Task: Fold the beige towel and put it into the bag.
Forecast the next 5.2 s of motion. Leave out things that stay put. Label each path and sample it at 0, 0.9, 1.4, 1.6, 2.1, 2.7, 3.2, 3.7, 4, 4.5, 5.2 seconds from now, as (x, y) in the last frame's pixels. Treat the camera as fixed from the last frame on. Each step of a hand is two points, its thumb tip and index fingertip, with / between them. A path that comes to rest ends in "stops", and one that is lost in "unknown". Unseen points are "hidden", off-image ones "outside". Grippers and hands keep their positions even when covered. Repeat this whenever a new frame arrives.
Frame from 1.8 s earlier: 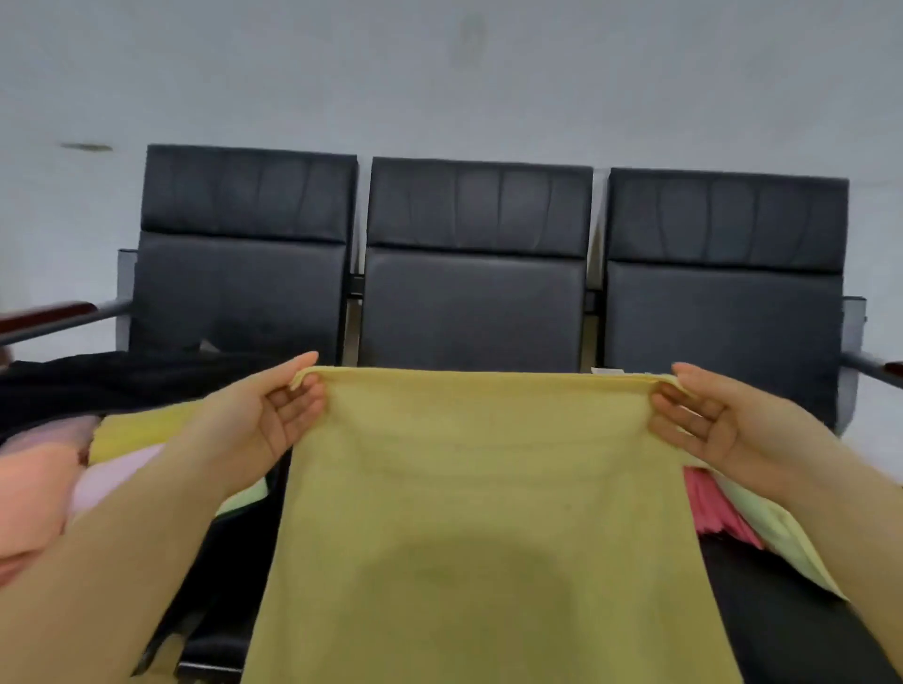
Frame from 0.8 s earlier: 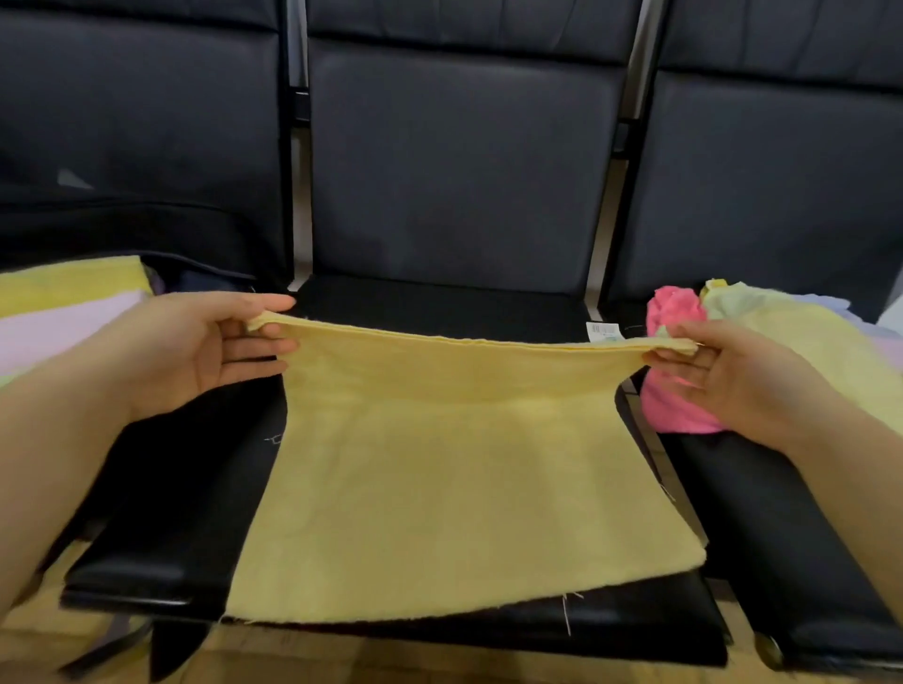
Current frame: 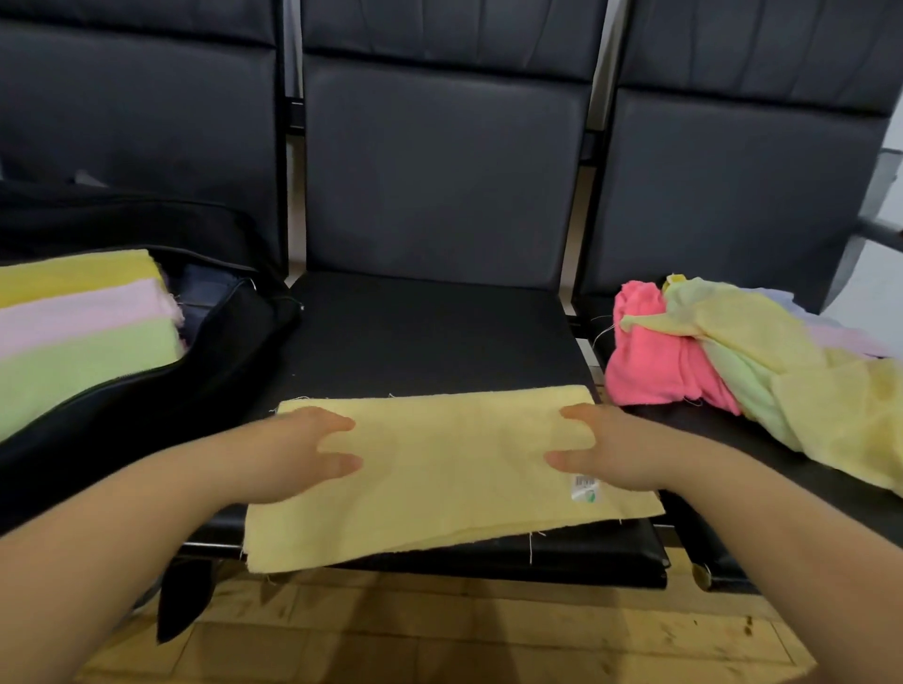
pale yellow towel: (454, 472) (449, 391) (428, 397) (418, 410) (424, 413) (512, 420) (521, 438) (519, 434) (515, 414) (513, 403) (503, 440)
left hand: (365, 457)/(360, 418) (311, 466)/(309, 449) (318, 446)/(298, 446) (320, 447)/(303, 441) (346, 375)/(333, 370) (464, 362)/(448, 338) (477, 448)/(448, 424) (464, 455)/(461, 444) (463, 385)/(453, 398) (494, 368)/(461, 361) (494, 396)/(481, 377)
right hand: (539, 455)/(561, 408) (350, 440)/(343, 427) (290, 476)/(321, 454) (292, 462)/(328, 463) (451, 390)/(445, 398) (595, 394)/(614, 396) (527, 436)/(529, 410) (543, 498)/(535, 427) (551, 444)/(559, 419) (558, 376)/(563, 362) (546, 438)/(530, 403)

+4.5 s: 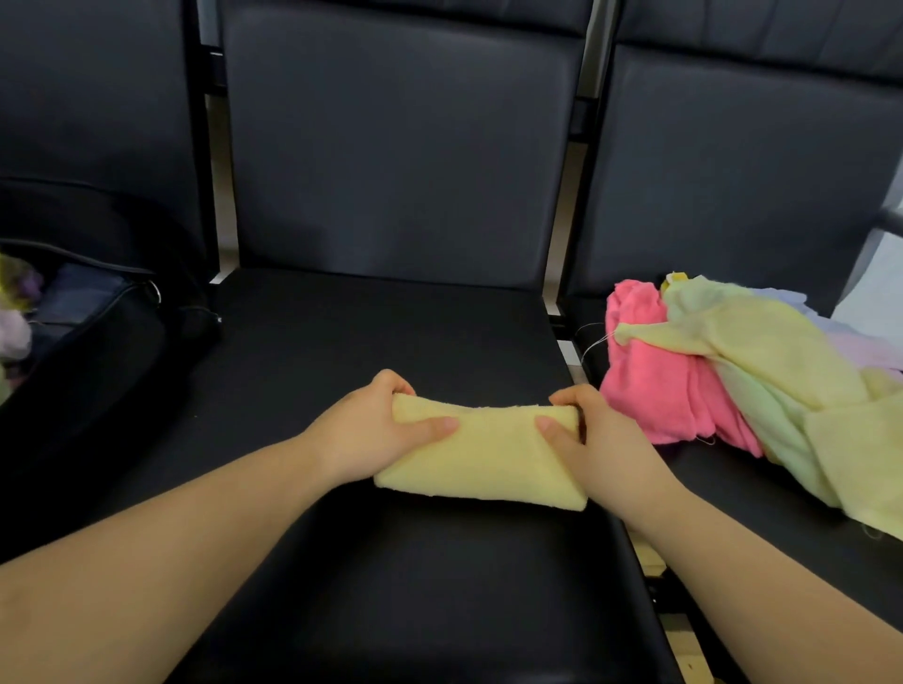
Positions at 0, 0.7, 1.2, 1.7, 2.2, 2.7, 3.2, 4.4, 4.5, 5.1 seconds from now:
pale yellow towel: (483, 454) (468, 514) (345, 530) outside outside outside outside stops
pale yellow towel: (804, 381) (804, 381) (804, 381) hidden hidden hidden hidden (840, 406) (837, 405) (878, 389)
left hand: (457, 410)/(417, 394) (454, 458)/(439, 424) (360, 403)/(318, 396) outside outside outside (22, 340)/outside (772, 380)/(767, 352) (777, 371)/(768, 337) (855, 289)/(830, 315)
right hand: (541, 415)/(546, 393) (524, 511)/(504, 453) (317, 476)/(348, 472) outside/(99, 347) outside outside (26, 409)/(83, 319) (845, 403)/outside (851, 400)/outside outside

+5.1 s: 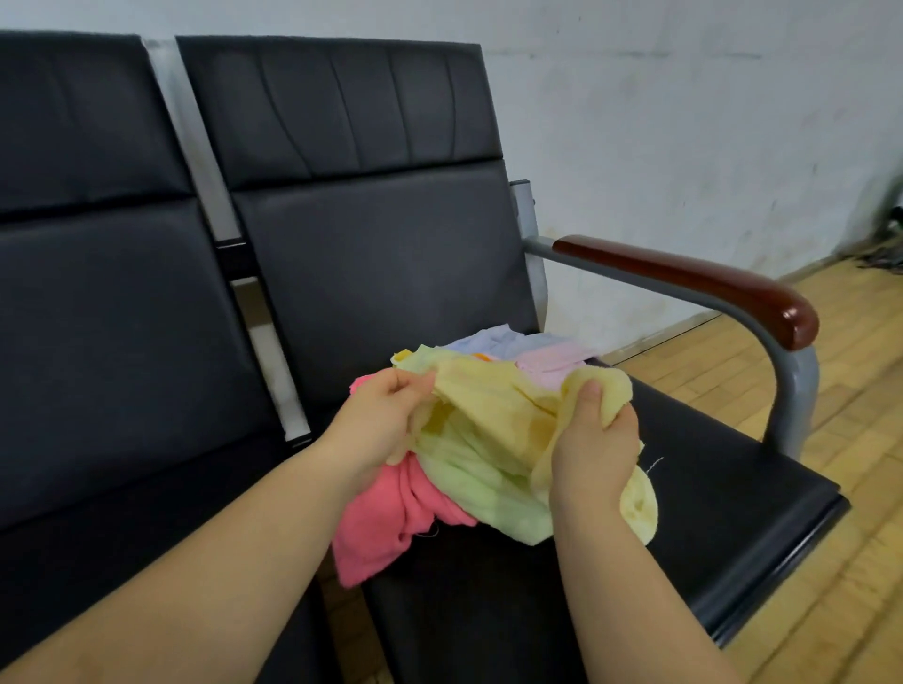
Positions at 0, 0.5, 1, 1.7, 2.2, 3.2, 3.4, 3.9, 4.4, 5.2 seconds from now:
pale yellow towel: (525, 420) (294, 455) outside outside outside hidden hidden hidden outside outside
left hand: (438, 371)/(430, 401) (38, 266)/(145, 285) outside outside outside unknown
right hand: (602, 375)/(602, 374) (365, 336)/(319, 349) outside outside outside unknown

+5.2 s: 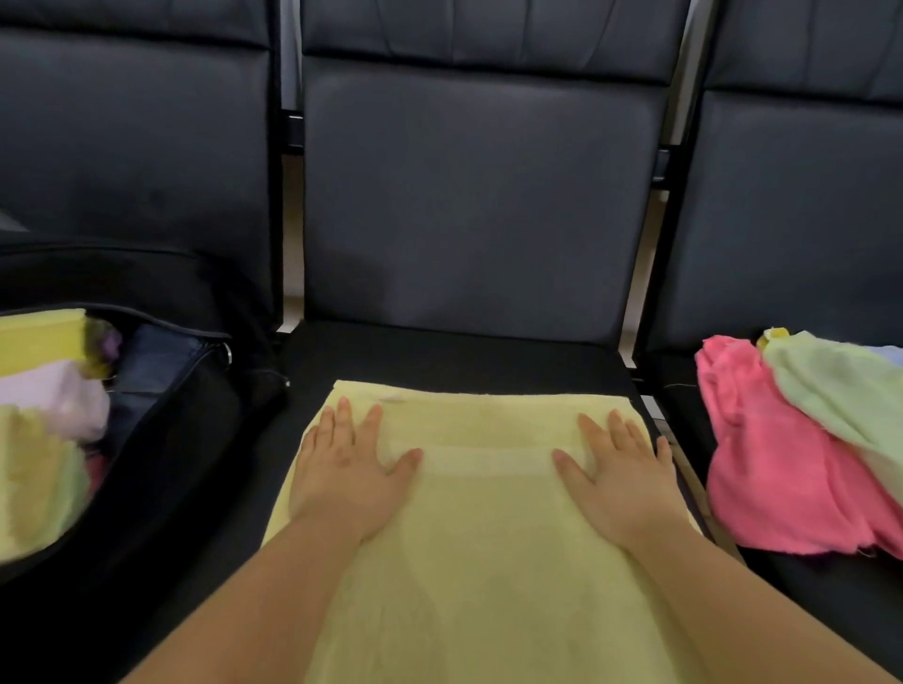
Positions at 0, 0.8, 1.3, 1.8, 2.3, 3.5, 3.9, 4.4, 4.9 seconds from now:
pale yellow towel: (483, 550) (493, 487) (499, 548) (501, 665) outside outside (507, 678) (505, 567) (507, 535)
left hand: (414, 438)/(373, 392) (416, 351)/(399, 369) (389, 456)/(373, 412) (295, 605)/(253, 601) (281, 624)/(320, 559) (74, 439)/(125, 509) (278, 388)/(289, 409) (436, 543)/(391, 462) (375, 540)/(332, 458)
right hand: (560, 444)/(587, 402) (555, 373)/(574, 351) (582, 474)/(607, 404) (743, 663)/(753, 649) (788, 670)/(734, 603) outside (755, 424)/(753, 463) (601, 546)/(615, 448) (674, 578)/(670, 472)

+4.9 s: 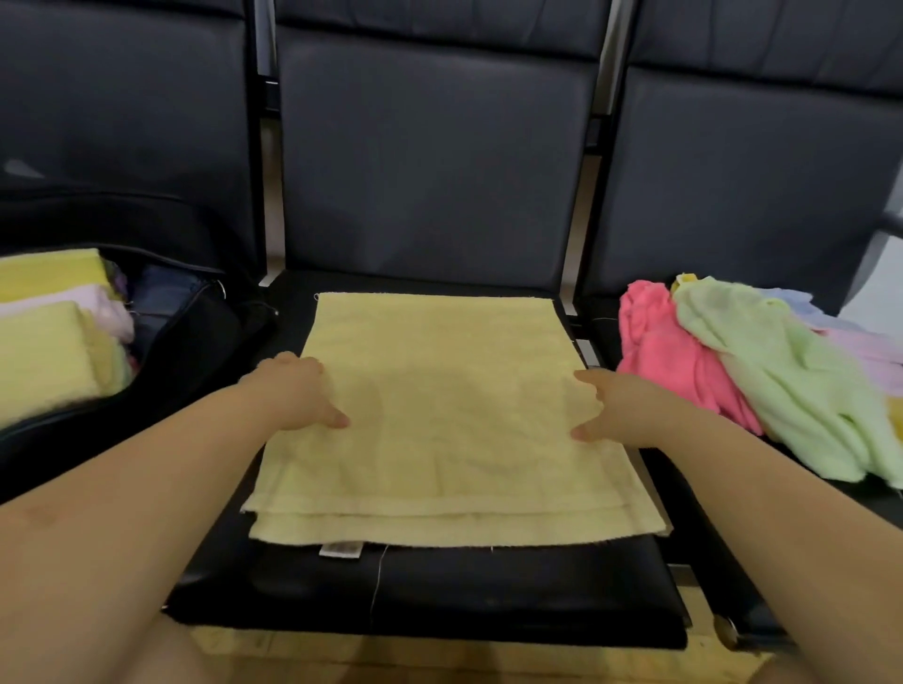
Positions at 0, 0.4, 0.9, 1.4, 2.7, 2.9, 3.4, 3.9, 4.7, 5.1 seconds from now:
pale yellow towel: (451, 416) (445, 416) (451, 421) (457, 426) (441, 465) (443, 465) (447, 471) (445, 450) (452, 524) (444, 518)
left hand: (351, 420)/(315, 367) (275, 487)/(238, 497) (272, 469)/(270, 470) (257, 459)/(261, 466) outside outside (265, 283)/(273, 277) (255, 274)/(271, 267) (296, 528)/(263, 525) (422, 508)/(380, 421)
right hand: (569, 436)/(577, 371) (613, 499)/(627, 488) (619, 457)/(624, 467) (668, 462)/(668, 467) outside outside/(891, 118) (613, 302)/(600, 278) (612, 309)/(594, 286) (606, 499)/(614, 458) (489, 471)/(532, 409)

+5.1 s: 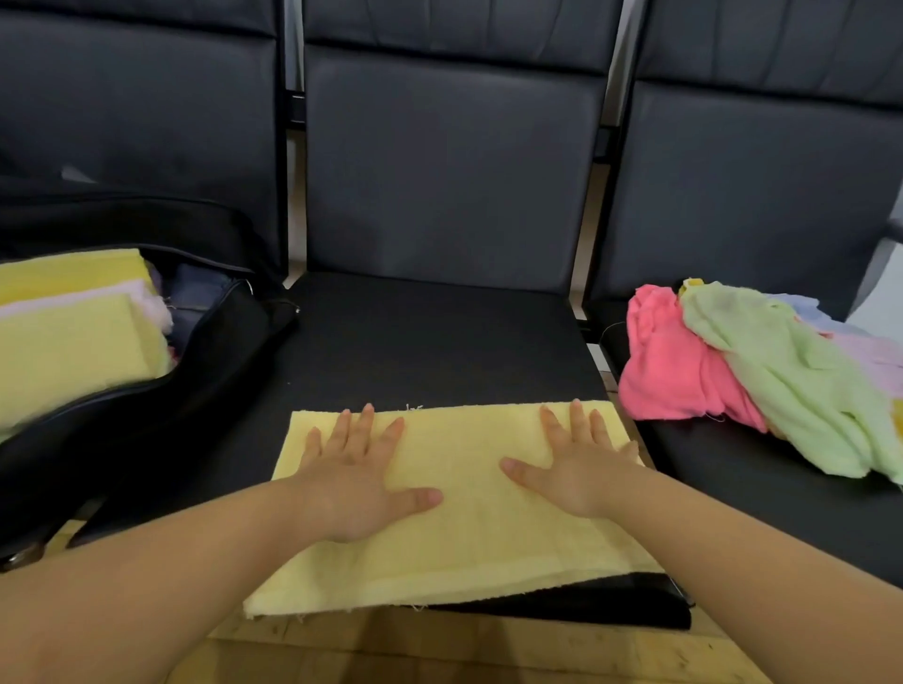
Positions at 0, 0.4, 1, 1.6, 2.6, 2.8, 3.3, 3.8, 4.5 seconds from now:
pale yellow towel: (459, 501) (455, 437) (461, 427) (439, 434) (484, 411) (488, 448) (505, 456) (507, 450) (502, 422)
left hand: (439, 489)/(398, 410) (419, 414)/(386, 361) (347, 462)/(342, 445) (280, 490)/(282, 479) (430, 295)/(439, 309) (473, 356)/(461, 365) (439, 420)/(415, 405) (454, 525)/(459, 460) (431, 387)/(424, 411)
right hand: (501, 457)/(542, 403) (509, 395)/(534, 359) (341, 444)/(354, 395) (244, 531)/(286, 476) (571, 355)/(556, 373) (587, 413)/(591, 430) (580, 419)/(593, 366) (542, 523)/(543, 453) (566, 435)/(562, 398)

